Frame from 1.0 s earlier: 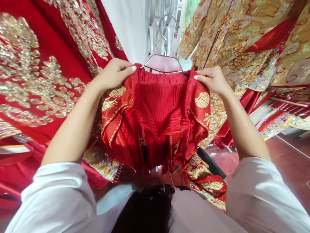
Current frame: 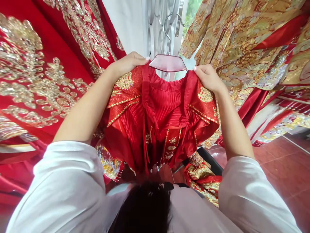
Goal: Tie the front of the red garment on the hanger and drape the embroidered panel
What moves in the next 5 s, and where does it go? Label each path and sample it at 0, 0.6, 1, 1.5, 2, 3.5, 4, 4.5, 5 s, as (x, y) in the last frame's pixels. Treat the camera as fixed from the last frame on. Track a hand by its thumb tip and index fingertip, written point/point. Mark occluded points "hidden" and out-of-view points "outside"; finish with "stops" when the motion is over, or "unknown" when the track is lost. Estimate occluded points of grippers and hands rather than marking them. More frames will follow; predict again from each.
left hand: (155, 58)/(146, 72) (141, 69)/(144, 75) (148, 121)/(136, 119) (154, 132)/(154, 132) (152, 106)/(148, 103) (151, 130)/(141, 126) (167, 143)/(163, 143) (158, 157)/(159, 161) (158, 156)/(161, 159)

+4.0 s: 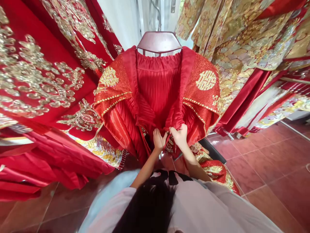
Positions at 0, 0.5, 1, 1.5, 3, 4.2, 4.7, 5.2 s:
red pleated skirt with gold trim: (157, 107) (161, 104) (161, 102) (160, 99) (160, 104) (160, 104) (159, 105) (159, 106)
left hand: (166, 133)/(162, 132) (157, 146)/(158, 149) (157, 145)/(160, 148) (160, 131)/(158, 129) (158, 128)/(161, 131) (159, 125)/(158, 126) (153, 129)/(147, 128) unknown
right hand: (171, 127)/(176, 133) (158, 146)/(159, 145) (158, 140)/(160, 145) (161, 127)/(160, 133) (161, 138)/(160, 142) (159, 133)/(160, 136) (158, 134)/(160, 138) (161, 133)/(162, 137)

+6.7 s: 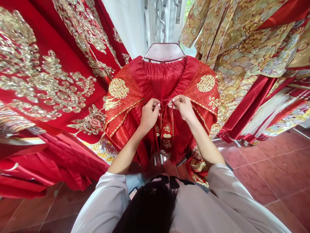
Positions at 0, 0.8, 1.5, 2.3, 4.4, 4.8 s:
left hand: (158, 105)/(160, 104) (147, 96)/(151, 96) (164, 102)/(164, 103) (159, 98)/(157, 99) (133, 64)/(120, 73) (125, 53)/(116, 67)
right hand: (172, 100)/(173, 100) (176, 114)/(175, 115) (167, 101)/(160, 98) (175, 93)/(176, 95) (195, 59)/(201, 66) (196, 54)/(208, 65)

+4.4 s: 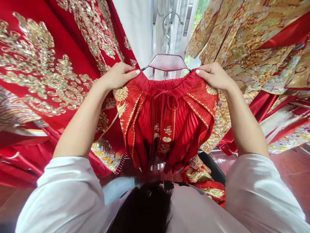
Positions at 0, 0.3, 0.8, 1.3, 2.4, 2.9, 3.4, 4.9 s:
red pleated skirt with gold trim: (165, 116) (164, 115) (163, 106) stops
red and gold embroidered panel: (202, 180) (202, 180) (202, 180) (205, 180) (136, 143) (103, 133) (128, 111) (129, 117)
left hand: (138, 71)/(126, 78) (132, 61)/(122, 73) (157, 132)/(153, 124) (201, 172)/(196, 157) (123, 143)/(126, 137) (96, 101)/(97, 112) (146, 50)/(139, 58) (158, 66)/(155, 65)
right hand: (197, 71)/(202, 78) (199, 66)/(209, 77) (212, 124)/(210, 120) (196, 157)/(198, 156) (160, 112)/(156, 114) (132, 80)/(133, 84) (149, 83)/(145, 83) (182, 59)/(180, 59)

